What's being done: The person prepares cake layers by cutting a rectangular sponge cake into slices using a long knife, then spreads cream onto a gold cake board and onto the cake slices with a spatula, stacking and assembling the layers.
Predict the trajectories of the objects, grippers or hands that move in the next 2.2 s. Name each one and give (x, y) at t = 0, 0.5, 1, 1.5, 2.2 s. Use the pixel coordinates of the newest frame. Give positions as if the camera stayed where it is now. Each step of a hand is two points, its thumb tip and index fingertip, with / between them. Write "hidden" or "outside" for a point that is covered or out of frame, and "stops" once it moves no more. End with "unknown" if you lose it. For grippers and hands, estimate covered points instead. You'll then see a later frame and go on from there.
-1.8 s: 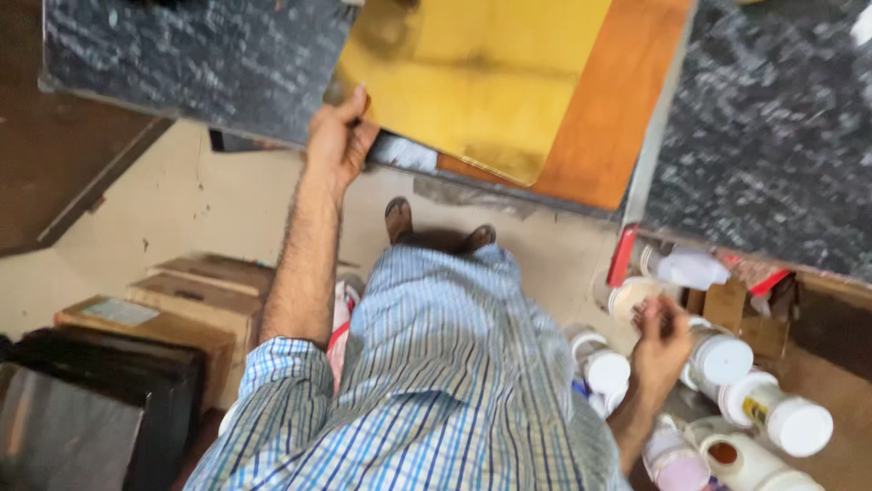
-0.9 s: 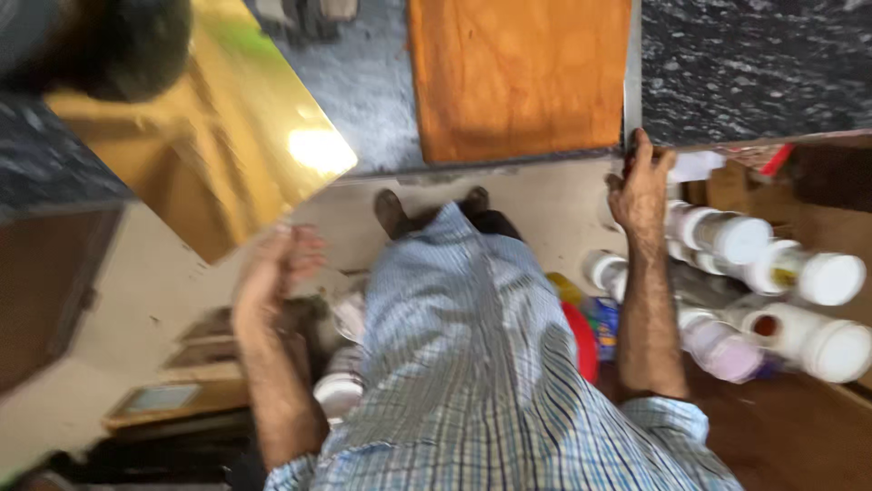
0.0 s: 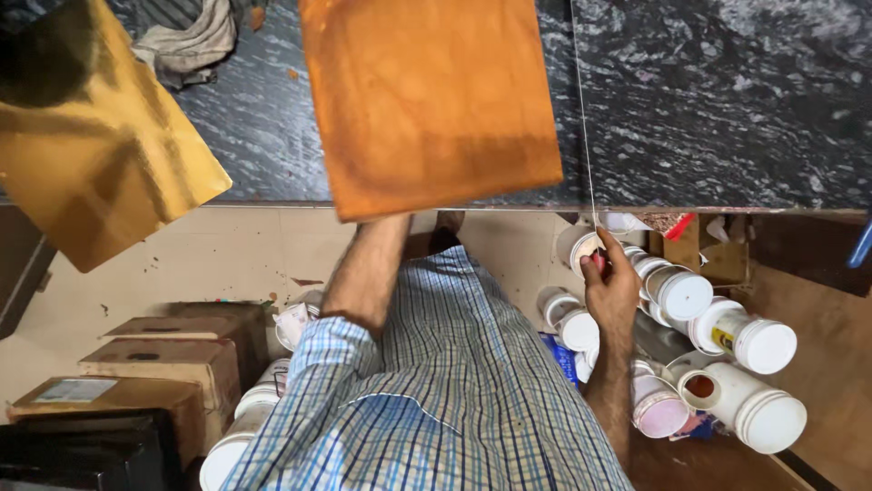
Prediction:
brown-crusted sponge cake top layer: (429, 95) (384, 129) (471, 131) (480, 150) (582, 121)
long red-handled knife: (586, 136) (600, 142) (561, 232) (612, 143) (597, 152)
left hand: (383, 109)/(405, 79) (222, 98)/(283, 54) (358, 71)/(331, 35) (362, 73)/(347, 49) (516, 125)/(491, 57)
right hand: (585, 260)/(602, 231) (581, 259)/(598, 231) (549, 270)/(564, 239) (612, 218)/(630, 181) (572, 242)/(576, 218)

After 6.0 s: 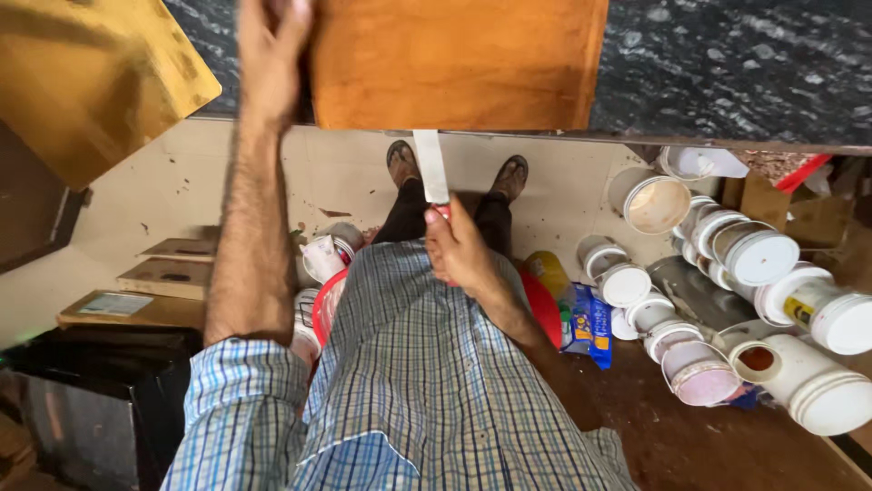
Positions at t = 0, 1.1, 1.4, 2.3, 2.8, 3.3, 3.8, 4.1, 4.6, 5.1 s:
brown-crusted sponge cake top layer: hidden hidden (427, 51) (427, 51) outside outside (242, 23) (327, 90) stops
long red-handled knife: (431, 166) (368, 164) (453, 253) outside (787, 12) stops
right hand: (427, 199)/(421, 192) (381, 200)/(384, 203) (562, 371)/(565, 364) (600, 135)/(626, 103) outside (280, 23)/outside (711, 137)/(738, 111) outside outside outside

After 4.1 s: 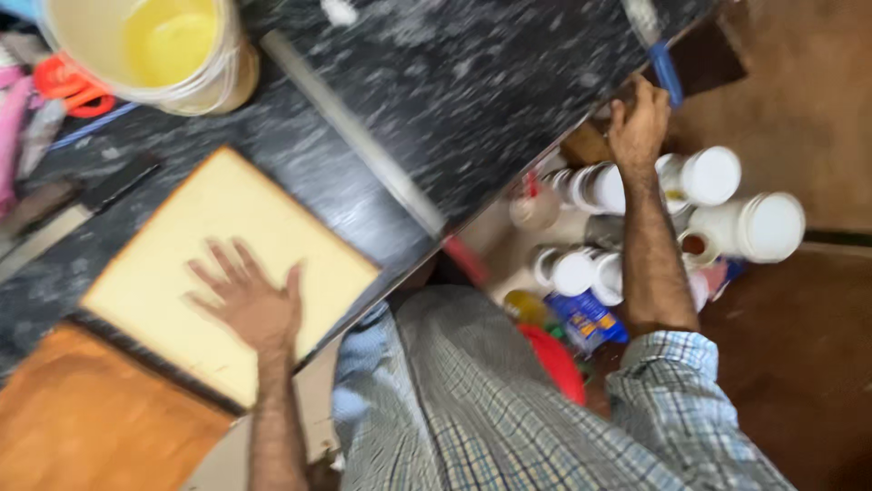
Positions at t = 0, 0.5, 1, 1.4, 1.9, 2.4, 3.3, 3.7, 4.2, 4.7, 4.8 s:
blue-handled icing spatula: (649, 34) outside outside outside outside outside outside (568, 54) (585, 79) (534, 113) (540, 102)
left hand: (291, 265)/(216, 242) (330, 240)/(282, 223) (386, 234)/(357, 216) (405, 213)/(378, 185) (431, 224)/(375, 183) (443, 241)/(380, 185) (448, 232)/(388, 180) (459, 235)/(401, 178) (496, 283)/(478, 222) (449, 242)/(447, 199) (464, 251)/(451, 192)
right hand: (610, 106)/(630, 76) (594, 96)/(595, 78) (645, 58)/(656, 23) outside (617, 111)/(622, 71) (644, 30)/outside (629, 76)/(625, 38) (574, 92)/(587, 58) (569, 123)/(569, 82) (536, 155)/(536, 160) (547, 148)/(544, 153)

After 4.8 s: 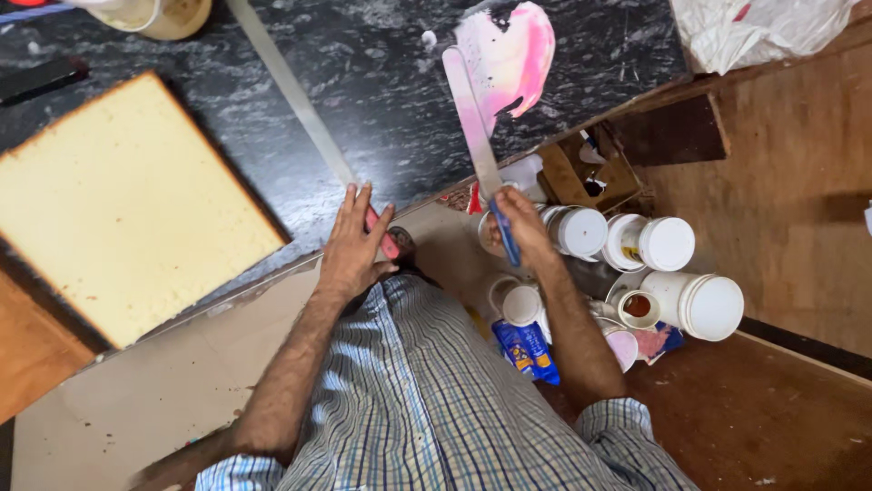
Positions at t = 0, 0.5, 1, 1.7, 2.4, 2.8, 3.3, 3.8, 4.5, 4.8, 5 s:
blue-handled icing spatula: (477, 147) (561, 96) (394, 164) (175, 129) (222, 195) (234, 175) (173, 292) (635, 72) (294, 202) (293, 194) (243, 215)
left hand: (392, 269)/(394, 208) (403, 276)/(383, 212) (162, 216)/(82, 185) (32, 232)/outside (81, 266)/(44, 240) (81, 297)/(64, 251) (77, 294)/(88, 238) (82, 301)/(78, 253) (71, 295)/(66, 255) (65, 300)/(49, 255) (62, 303)/(43, 258)
right hand: (501, 195)/(498, 199) (572, 161)/(582, 126) (407, 235)/(415, 194) (223, 189)/(221, 162) (287, 270)/(268, 245) (280, 219)/(266, 193) (257, 336)/(241, 315) (615, 124)/(620, 107) (344, 266)/(339, 246) (338, 252)/(310, 223) (299, 283)/(281, 255)

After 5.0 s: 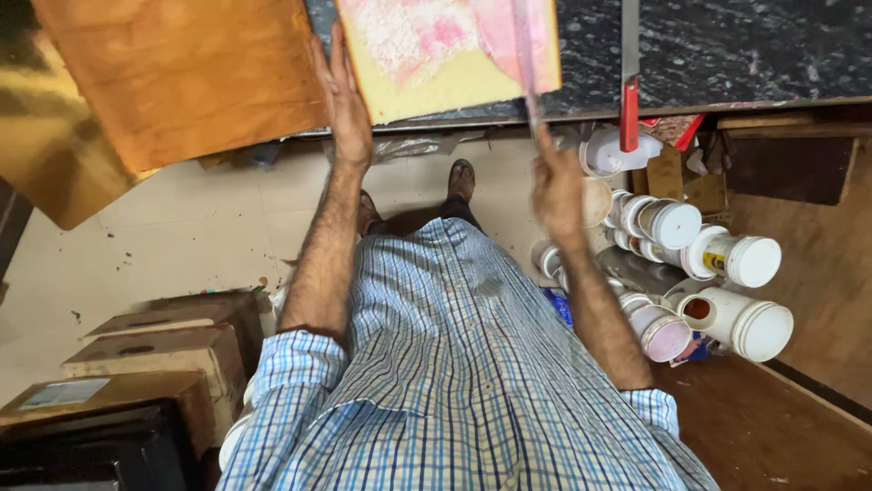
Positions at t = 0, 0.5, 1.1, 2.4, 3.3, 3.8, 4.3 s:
blue-handled icing spatula: (527, 68) (475, 47) outside (395, 50) (521, 54) (451, 136) (389, 101)
left hand: (333, 86)/(312, 36) (313, 85)/(298, 36) (299, 83)/(298, 32) (286, 92)/(281, 42) (298, 89)/(292, 40) (262, 119)/(253, 61) (234, 211)/(229, 127)
right hand: (540, 160)/(544, 125) (501, 131)/(495, 94) (564, 35)/outside (453, 136)/(444, 109) (534, 136)/(530, 101) (504, 221)/(496, 193) (451, 167)/(432, 141)

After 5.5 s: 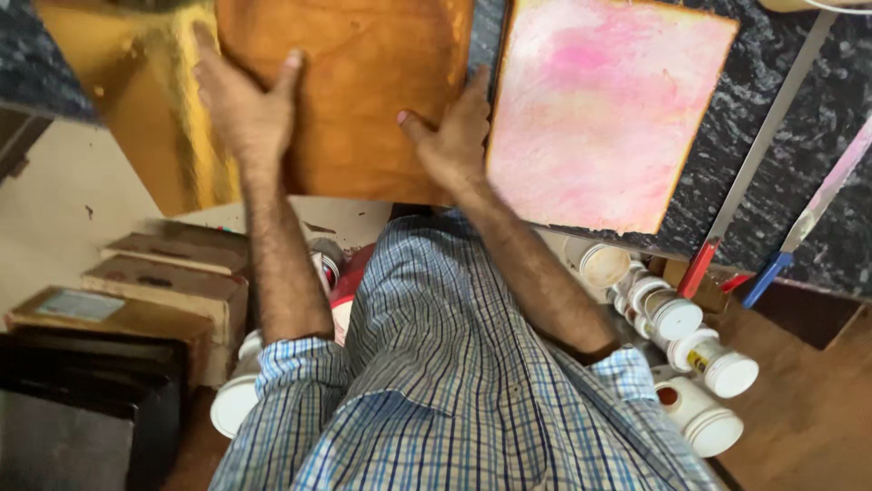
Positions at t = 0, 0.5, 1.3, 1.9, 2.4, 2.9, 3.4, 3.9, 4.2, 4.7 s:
brown-crusted sponge cake top layer: (347, 95) (398, 73) (579, 83) (559, 80) (503, 70) (503, 96) (551, 86) (502, 104) (517, 146) (548, 104)
left hand: (287, 65)/(181, 27) (311, 82)/(292, 46) (525, 99)/(506, 60) (507, 173)/(475, 152) (493, 170)/(428, 108) (460, 85)/(416, 36) (529, 28)/outside (583, 91)/(540, 81) (564, 116)/(538, 98) (485, 111)/(463, 85)
right hand: (411, 112)/(477, 70) (488, 119)/(500, 66) (679, 121)/(688, 75) (650, 171)/(667, 156) (546, 111)/(600, 51) (569, 58)/(615, 7) (605, 139)/(634, 103) (683, 170)/(675, 146) (633, 168)/(645, 130) (605, 146)/(649, 97)

